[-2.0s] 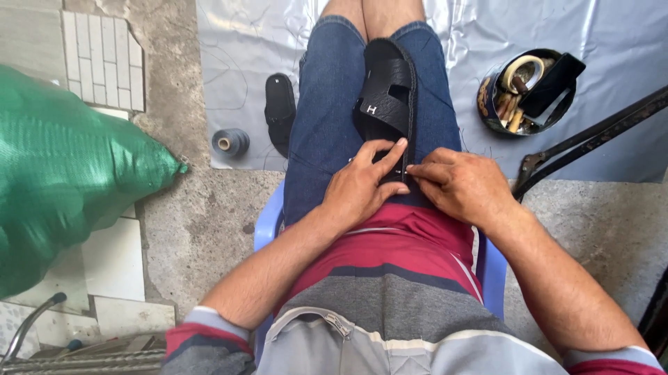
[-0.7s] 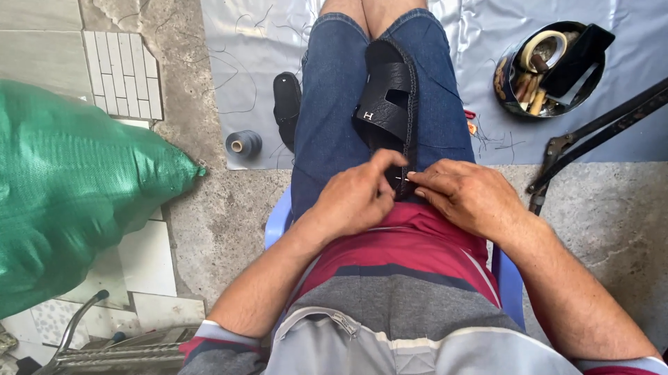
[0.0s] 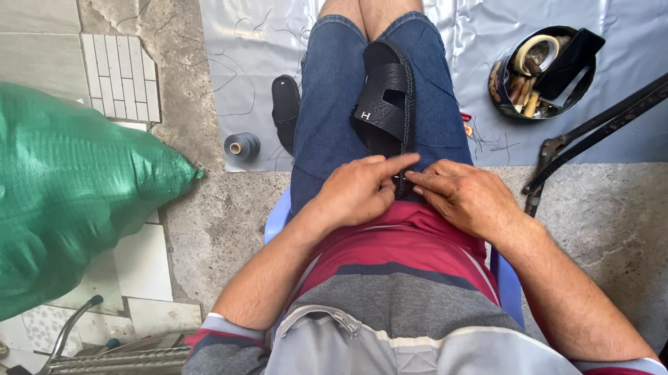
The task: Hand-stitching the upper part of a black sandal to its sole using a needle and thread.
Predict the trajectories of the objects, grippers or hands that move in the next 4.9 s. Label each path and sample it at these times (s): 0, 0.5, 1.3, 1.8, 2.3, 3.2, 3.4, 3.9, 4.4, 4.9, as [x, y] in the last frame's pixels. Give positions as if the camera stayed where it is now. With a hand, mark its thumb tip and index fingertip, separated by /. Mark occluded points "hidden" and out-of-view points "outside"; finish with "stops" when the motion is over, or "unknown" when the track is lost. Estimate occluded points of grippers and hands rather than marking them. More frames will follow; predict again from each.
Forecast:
stitching awl: [411, 178] [459, 176] [446, 181] [475, 135] [453, 168] [435, 175] [439, 180] [431, 170] [417, 175] [416, 173]
dark sewing thread: hidden hidden hidden [387, 173] [390, 181] hidden hidden [377, 186] hidden hidden
left hand: [389, 186]/[413, 159] [393, 175]/[415, 157] [388, 198]/[396, 156] [368, 173]/[373, 160] [371, 193]/[376, 176] [385, 183]/[393, 168] [386, 188]/[392, 168] [165, 136]/[159, 130] [395, 191]/[399, 146] [406, 187]/[407, 143]
right hand: [419, 190]/[407, 178] [435, 191]/[432, 166] [417, 187]/[420, 191] [461, 137]/[456, 131] [443, 166]/[436, 147] [416, 177]/[416, 175] [419, 182]/[421, 183] [437, 179]/[416, 163] [432, 182]/[411, 172] [430, 185]/[412, 172]

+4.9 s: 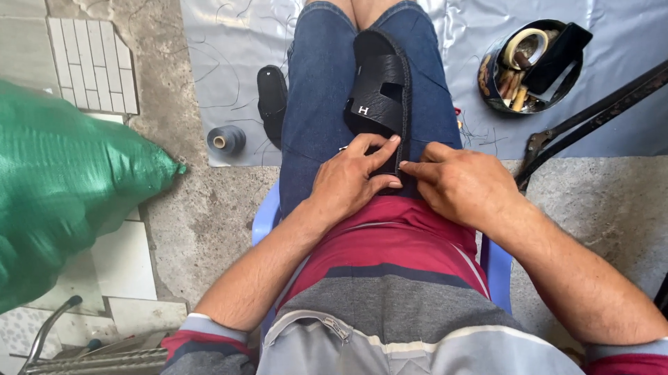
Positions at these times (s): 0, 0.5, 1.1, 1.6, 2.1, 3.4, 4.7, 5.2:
black slide sandal: [381, 106] [379, 107] [388, 118] [401, 125] [372, 130] [379, 128] [383, 144] [377, 137]
stitching awl: [407, 170] [403, 168] [404, 189] [416, 199] [456, 211] [452, 186] [450, 204] [409, 198]
left hand: [397, 184]/[399, 139] [383, 187]/[385, 156] [380, 212]/[378, 207] [385, 204]/[393, 183] [371, 199]/[401, 177] [364, 217]/[371, 199] [107, 176]/[111, 158] [386, 215]/[388, 167]
right hand: [421, 182]/[403, 169] [413, 184]/[401, 172] [415, 204]/[402, 191] [423, 214]/[414, 200] [450, 221]/[437, 184] [442, 186]/[437, 167] [457, 218]/[432, 194] [428, 207]/[406, 195]

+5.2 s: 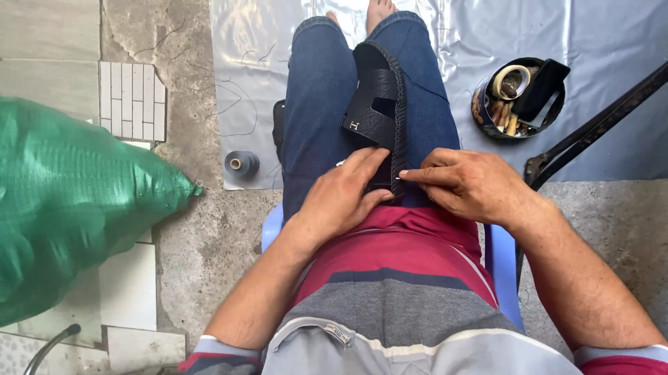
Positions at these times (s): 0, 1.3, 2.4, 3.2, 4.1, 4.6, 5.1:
stitching awl: [408, 179] [413, 169] [404, 178] [440, 183] [444, 175] [446, 171] [444, 177]
left hand: [387, 195]/[387, 149] [408, 189]/[403, 143] [387, 192]/[403, 167] [388, 194]/[399, 163] [370, 195]/[374, 178] [358, 197]/[374, 183] [385, 178]/[391, 162]
right hand: [425, 186]/[405, 177] [423, 178]/[413, 172] [418, 189]/[405, 177] [414, 185]/[417, 195] [615, 122]/[607, 104] [420, 174]/[417, 165] [416, 179]/[418, 177]

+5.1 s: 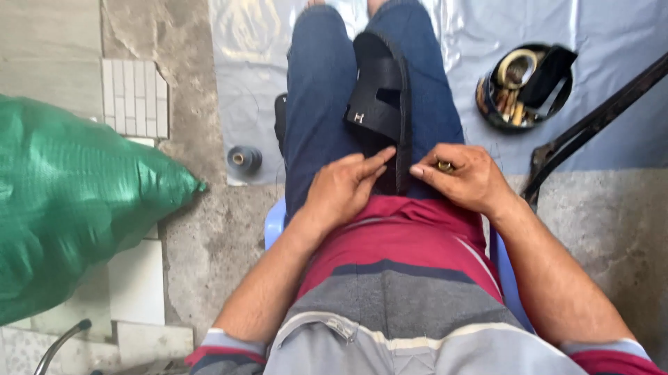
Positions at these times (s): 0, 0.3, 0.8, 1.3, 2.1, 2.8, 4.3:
stitching awl: [444, 166] [430, 169] [410, 164] [409, 163] [406, 163] [468, 153] [446, 157]
left hand: [383, 167]/[389, 151] [367, 177]/[371, 171] [336, 170]/[348, 156] [399, 176]/[397, 169] [371, 188]/[372, 184] [388, 165]/[415, 139] [369, 175]/[376, 168]
right hand: [415, 168]/[417, 165] [416, 179]/[407, 168] [428, 173]/[408, 163] [435, 178]/[408, 164] [419, 173]/[404, 162] [481, 172]/[456, 146] [430, 154]/[429, 134]

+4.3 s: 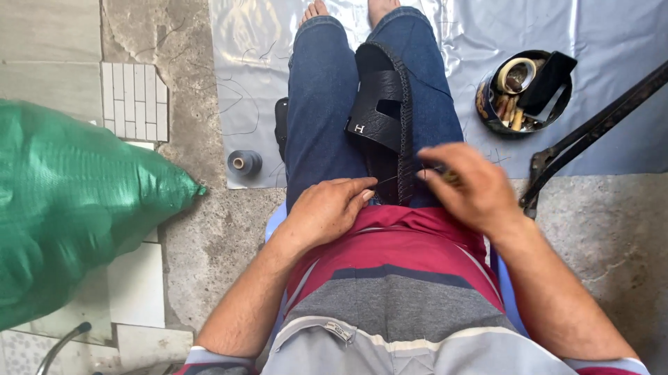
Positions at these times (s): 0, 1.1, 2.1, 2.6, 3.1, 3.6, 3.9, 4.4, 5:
stitching awl: [445, 173] [445, 175] [418, 175] [409, 174] [410, 173] [408, 172] [409, 171] [408, 172] [457, 169]
left hand: [369, 191]/[376, 183] [388, 189]/[385, 156] [183, 167]/[159, 154] [393, 187]/[392, 179] [401, 182]/[403, 176] [387, 189]/[388, 185] [384, 197]/[391, 194] [392, 183]/[413, 152] [389, 186]/[401, 152]
right hand: [429, 170]/[428, 151] [416, 177]/[415, 174] [431, 188]/[410, 171] [429, 181]/[409, 173] [428, 186]/[411, 172] [417, 184]/[408, 170] [423, 182]/[410, 170] [424, 189]/[408, 169] [430, 175]/[429, 167]

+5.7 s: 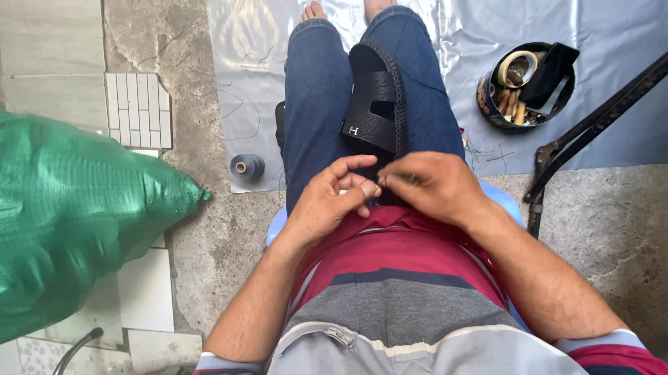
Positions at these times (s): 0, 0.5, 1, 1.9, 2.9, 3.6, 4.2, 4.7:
stitching awl: [411, 179] [546, 115] [434, 160] [437, 170] [408, 167] [403, 166] [406, 165] [459, 159]
left hand: [368, 190]/[372, 160] [372, 188]/[378, 177] [344, 214]/[362, 212] [361, 179]/[369, 174] [399, 179]/[401, 173] [377, 187]/[380, 182] [384, 179]/[384, 161] [387, 166]/[407, 139]
right hand: [389, 176]/[385, 167] [534, 110]/[548, 76] [411, 162]/[414, 154] [422, 182]/[412, 164] [424, 176]/[409, 169] [414, 176]/[404, 167] [412, 174]/[403, 164] [465, 175]/[447, 149]

